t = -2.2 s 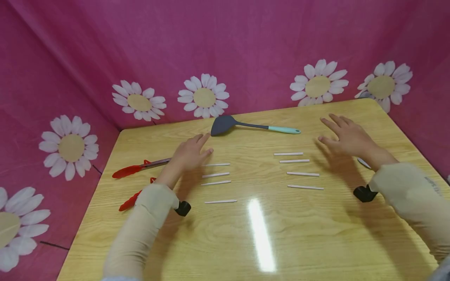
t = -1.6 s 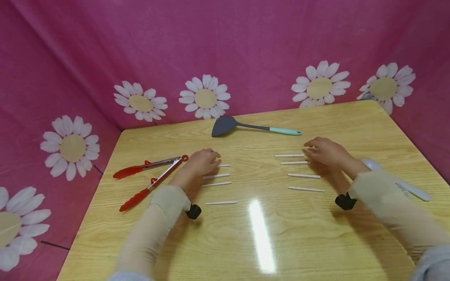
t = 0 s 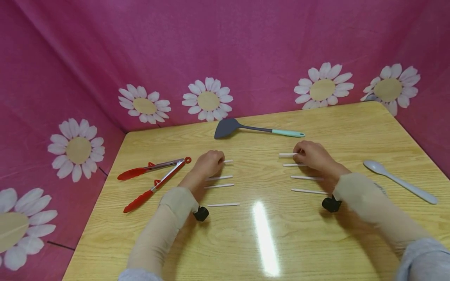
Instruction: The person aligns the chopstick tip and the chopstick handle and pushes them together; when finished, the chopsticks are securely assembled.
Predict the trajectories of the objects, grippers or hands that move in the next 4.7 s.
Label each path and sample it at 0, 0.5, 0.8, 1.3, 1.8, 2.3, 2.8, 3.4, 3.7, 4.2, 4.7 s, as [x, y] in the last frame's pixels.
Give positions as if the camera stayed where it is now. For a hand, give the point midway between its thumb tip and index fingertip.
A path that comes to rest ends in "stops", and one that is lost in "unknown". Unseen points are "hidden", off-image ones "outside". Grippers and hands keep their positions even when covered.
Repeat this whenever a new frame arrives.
white chopstick tip: [224, 162] [238, 162] [248, 165] [254, 168] [253, 168] [254, 168] [255, 168] [254, 167] [254, 167] [256, 166] [256, 155]
white chopstick handle: [290, 155] [282, 158] [280, 161] [278, 165] [278, 165] [278, 165] [278, 167] [277, 166] [278, 166] [278, 163] [277, 152]
left hand: [226, 162] [238, 163] [248, 165] [253, 168] [254, 168] [254, 168] [258, 169] [258, 168] [258, 168] [260, 165] [258, 156]
right hand: [293, 154] [286, 158] [283, 162] [282, 164] [282, 165] [281, 166] [278, 167] [277, 167] [276, 167] [276, 164] [275, 154]

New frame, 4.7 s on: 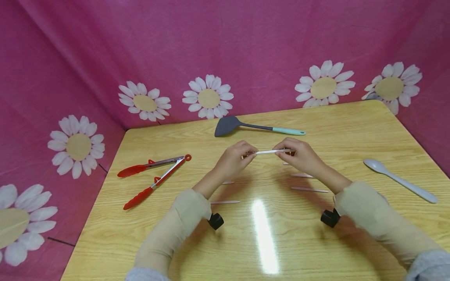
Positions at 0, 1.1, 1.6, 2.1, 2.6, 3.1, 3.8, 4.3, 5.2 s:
white chopstick tip: [256, 153] [249, 153] stops
white chopstick tip: [214, 177] [214, 177] [214, 177] [214, 177] [214, 177] [222, 176] [220, 172] [224, 168] [221, 168]
white chopstick handle: [287, 164] [287, 164] [287, 164] [287, 164] [287, 164] [297, 163] [297, 161] [293, 159] [300, 165]
left hand: [259, 154] [244, 154] [243, 156] [240, 153] [231, 165] [225, 174] [225, 169] [229, 166] [227, 166]
right hand: [276, 152] [280, 150] [279, 152] [283, 149] [297, 155] [298, 163] [299, 161] [295, 158] [302, 164]

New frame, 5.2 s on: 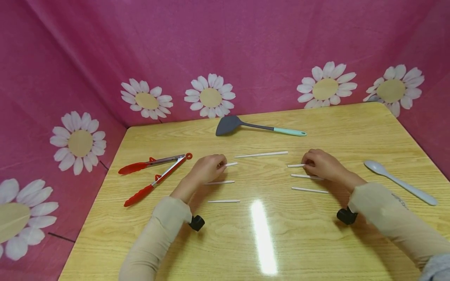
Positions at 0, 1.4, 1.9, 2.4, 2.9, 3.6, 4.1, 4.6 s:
white chopstick tip: [226, 165] [227, 164] [230, 163] [230, 159] [239, 161] [251, 165] stops
white chopstick handle: [310, 190] [310, 190] [302, 189] [304, 166] [287, 161] [278, 163] stops
left hand: [228, 165] [229, 164] [232, 163] [231, 160] [241, 162] [251, 165] [253, 164] [256, 165]
right hand: [302, 165] [302, 185] [302, 187] [305, 167] [285, 161] [276, 163] stops

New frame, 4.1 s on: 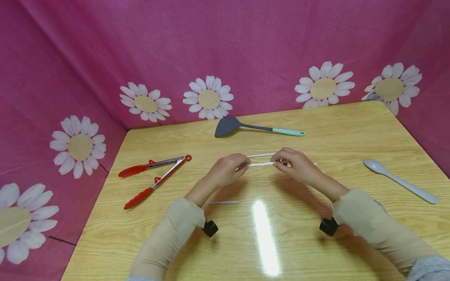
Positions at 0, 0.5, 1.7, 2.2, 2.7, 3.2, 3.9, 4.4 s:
right hand: [273, 163] [275, 164] [274, 167] [274, 167] [273, 169] [273, 166] [287, 157] [305, 158]

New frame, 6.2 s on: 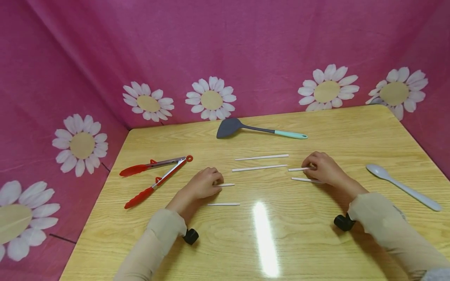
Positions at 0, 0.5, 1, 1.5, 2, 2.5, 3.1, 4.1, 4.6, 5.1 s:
white chopstick tip: [223, 185] [222, 180] [230, 172] [243, 170] [251, 168] [253, 170] [253, 169] [255, 173] stops
white chopstick handle: [302, 169] [300, 167] [298, 162] [289, 168] [284, 169] [280, 171] stops
left hand: [225, 184] [224, 180] [231, 172] [244, 169] [251, 169] [254, 170] [254, 169] [258, 172] stops
right hand: [303, 167] [303, 166] [301, 161] [292, 166] [286, 169] [283, 169] [283, 168] [281, 169] [280, 174] [282, 169]

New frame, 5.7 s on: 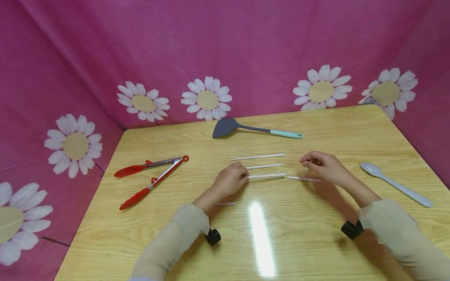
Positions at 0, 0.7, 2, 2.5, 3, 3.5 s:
white chopstick tip: [225, 204] [225, 204] [224, 203] [225, 201] [230, 190] [241, 182]
white chopstick handle: [304, 179] [304, 179] [299, 178] [305, 171] [301, 168] [295, 169]
left hand: [250, 177] [244, 177] [227, 200] [228, 198] [233, 189] [243, 181]
right hand: [301, 161] [302, 163] [299, 176] [303, 172] [300, 168] [293, 168]

